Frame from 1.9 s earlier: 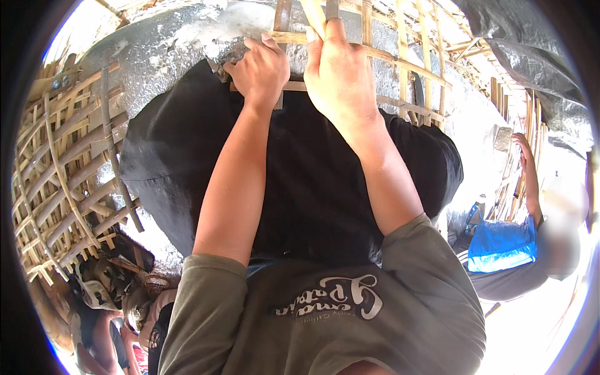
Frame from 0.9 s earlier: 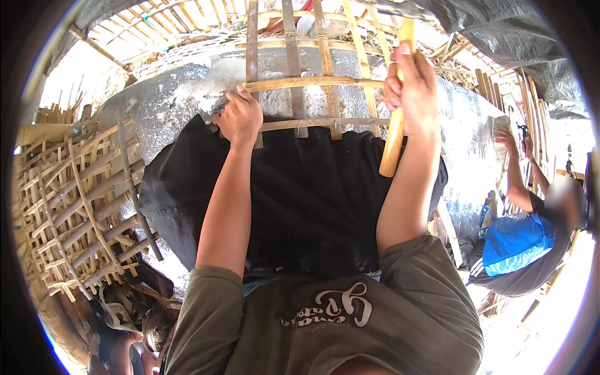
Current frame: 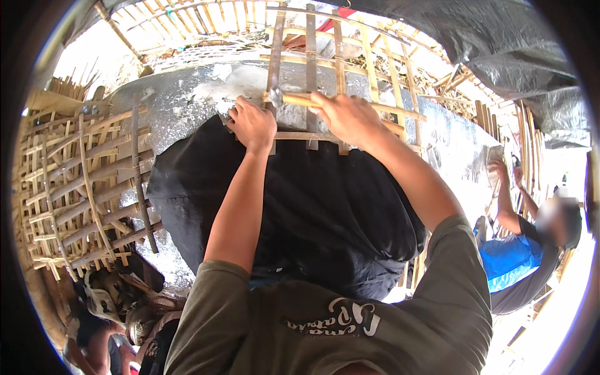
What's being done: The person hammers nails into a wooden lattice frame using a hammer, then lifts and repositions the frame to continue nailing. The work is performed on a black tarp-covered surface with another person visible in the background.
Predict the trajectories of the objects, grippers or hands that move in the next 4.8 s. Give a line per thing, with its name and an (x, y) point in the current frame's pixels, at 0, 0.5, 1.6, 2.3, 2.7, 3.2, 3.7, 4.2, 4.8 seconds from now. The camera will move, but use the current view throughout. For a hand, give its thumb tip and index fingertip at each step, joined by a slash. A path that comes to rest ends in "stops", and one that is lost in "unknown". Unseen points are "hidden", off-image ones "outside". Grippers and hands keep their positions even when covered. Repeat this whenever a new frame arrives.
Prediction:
hammer with wooden handle: (323, 105) (304, 103) (308, 105) (369, 116) (363, 117) (362, 117) (372, 159) (373, 176) (368, 175)
left hand: (256, 107)/(246, 104) (262, 109)/(249, 105) (264, 108)/(252, 105) (259, 105)/(252, 103) (265, 102)/(253, 99) (273, 104)/(258, 110) (283, 107)/(262, 119) (285, 109)/(264, 118) (282, 113)/(264, 120)
right hand: (314, 108)/(318, 101) (307, 110)/(311, 103) (308, 110)/(312, 101) (377, 87)/(364, 96) (367, 86)/(356, 97) (367, 87)/(358, 97) (378, 128)/(374, 134) (372, 154)/(376, 166) (366, 153)/(374, 165)

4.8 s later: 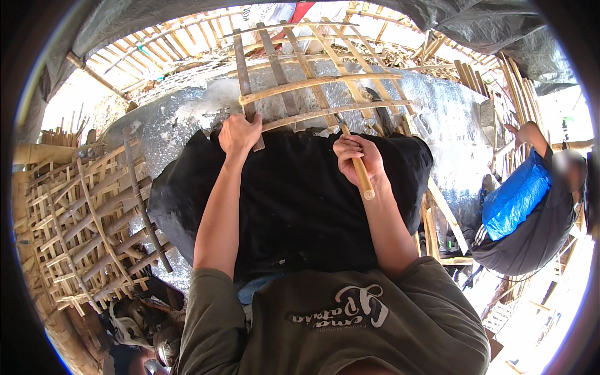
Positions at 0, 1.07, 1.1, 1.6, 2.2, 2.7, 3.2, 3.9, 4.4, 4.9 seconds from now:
hammer with wooden handle: (353, 153) (352, 157) (353, 159) (353, 152) (353, 142) (357, 126) (347, 122) (353, 125) stops
right hand: (346, 132)/(357, 143) (346, 141)/(357, 150) (346, 141)/(357, 150) (349, 135)/(351, 138) (352, 129)/(347, 133) (355, 120)/(352, 123) (349, 112)/(348, 120) (352, 113)/(344, 115) (351, 111)/(350, 118) (348, 110)/(348, 119)

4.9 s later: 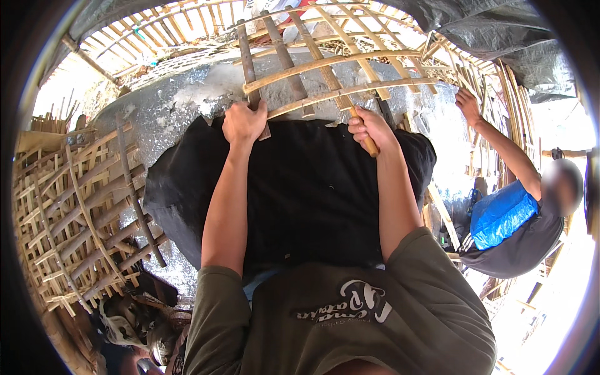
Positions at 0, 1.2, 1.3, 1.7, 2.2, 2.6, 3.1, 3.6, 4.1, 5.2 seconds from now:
hammer with wooden handle: (359, 123) (365, 108) (370, 107) (381, 108) (376, 108) (378, 102) (412, 58) (422, 18) outside (473, 16)
bamboo lattice frame: (326, 56) (330, 37) (329, 40) (329, 45) (294, 12) outside outside (377, 11) outside (354, 47)
left hand: (264, 101)/(251, 113) (260, 93)/(249, 106) (260, 95)/(248, 109) (261, 101)/(249, 113) (208, 87)/(204, 108) (168, 120)/(175, 133) (210, 141)/(216, 151) (259, 158)/(253, 169) (314, 168)/(331, 193) (282, 281)/(280, 264)
right hand: (357, 105)/(357, 114) (370, 101)/(356, 98) (375, 102)/(361, 99) (384, 105)/(380, 105) (381, 102)/(375, 102) (375, 96)/(374, 96) (401, 46)/(406, 41) outside outside (455, 9)/(476, 9)

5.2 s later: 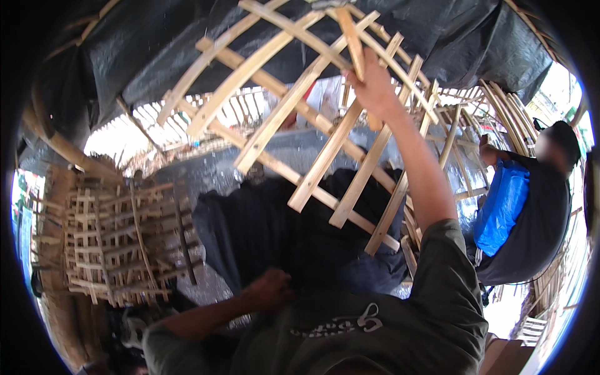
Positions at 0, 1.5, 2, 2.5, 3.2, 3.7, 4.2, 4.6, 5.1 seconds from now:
hammer with wooden handle: (360, 66) (303, 161) (283, 166) (289, 154) (400, 149) (409, 158) (407, 179) (414, 183) (412, 189)
bamboo lattice frame: (305, 117) (301, 182) (284, 184) (285, 188) (288, 183) (303, 176) (301, 190) stops
left hand: (290, 294)/(288, 279) (292, 219)/(290, 209) (282, 210)/(268, 191) (283, 209)/(265, 190) (243, 188)/(239, 170) (310, 184)/(309, 169) (341, 175)/(323, 158) (349, 174)/(330, 157) (348, 177)/(329, 162)
right hand: (346, 70)/(362, 59) (307, 171)/(305, 158) (287, 173)/(285, 162) (297, 159)/(292, 148) (400, 155)/(395, 150) (406, 160)/(407, 152) (405, 184)/(406, 177) (413, 185)/(406, 183) (412, 188)/(412, 195)

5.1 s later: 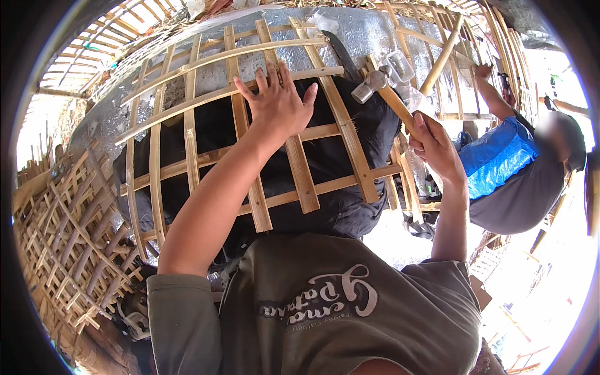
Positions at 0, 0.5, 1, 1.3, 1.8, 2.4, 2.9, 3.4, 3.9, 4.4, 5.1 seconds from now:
hammer with wooden handle: (409, 122) (406, 133) (409, 134) (411, 136) (411, 137) (409, 132) (388, 130) (375, 123) (374, 109) (374, 89) (377, 130)
bamboo lattice frame: (242, 116) (241, 117) (239, 117) (239, 117) (235, 116) (210, 118) (211, 120) (212, 116) (215, 118) (217, 120) (218, 122)
left hand: (310, 87)/(277, 63) (294, 75)/(262, 58) (279, 64)/(258, 66) (255, 55)/(240, 54) (237, 67)/(213, 66) (209, 77)/(194, 79) (272, 83)/(240, 63) (272, 90)/(240, 68) (272, 92)/(243, 68) stops
right hand: (410, 121)/(407, 129) (410, 136)/(406, 142) (414, 137)/(407, 144) (416, 137)/(407, 144) (415, 139)/(405, 143) (415, 134)/(405, 137) (389, 140)/(387, 136) (374, 131)/(375, 126) (364, 107)/(371, 113) (359, 96)/(368, 100) (367, 125)/(368, 117)

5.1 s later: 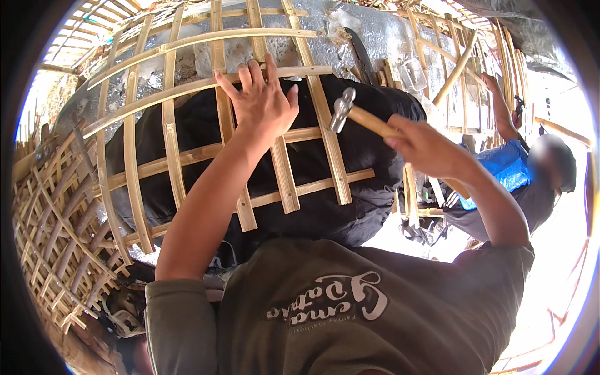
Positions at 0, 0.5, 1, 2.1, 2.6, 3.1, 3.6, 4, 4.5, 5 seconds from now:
hammer with wooden handle: (398, 141) (414, 122) (400, 152) (397, 166) (420, 156) (416, 161) (413, 156) (414, 155) (415, 160) (408, 158)
bamboo lattice frame: (225, 111) (223, 111) (222, 112) (224, 114) (210, 113) (208, 108) (203, 110) stops
left hand: (289, 87)/(265, 55) (289, 88)/(265, 55) (288, 89)/(263, 57) (289, 88)/(263, 60) (294, 83)/(265, 54) (292, 81)/(266, 54) (304, 75)/(275, 43) (78, 68)/(68, 69) (82, 157)/(86, 164) (152, 67)/(143, 55)
right hand: (390, 134)/(390, 125) (398, 136)/(404, 130) (395, 156)/(403, 149) (383, 174)/(389, 165) (415, 155)/(406, 152) (412, 161)/(403, 157) (411, 154)/(400, 149) (417, 150)/(401, 146) (417, 155)/(403, 152) (407, 155)/(397, 151)

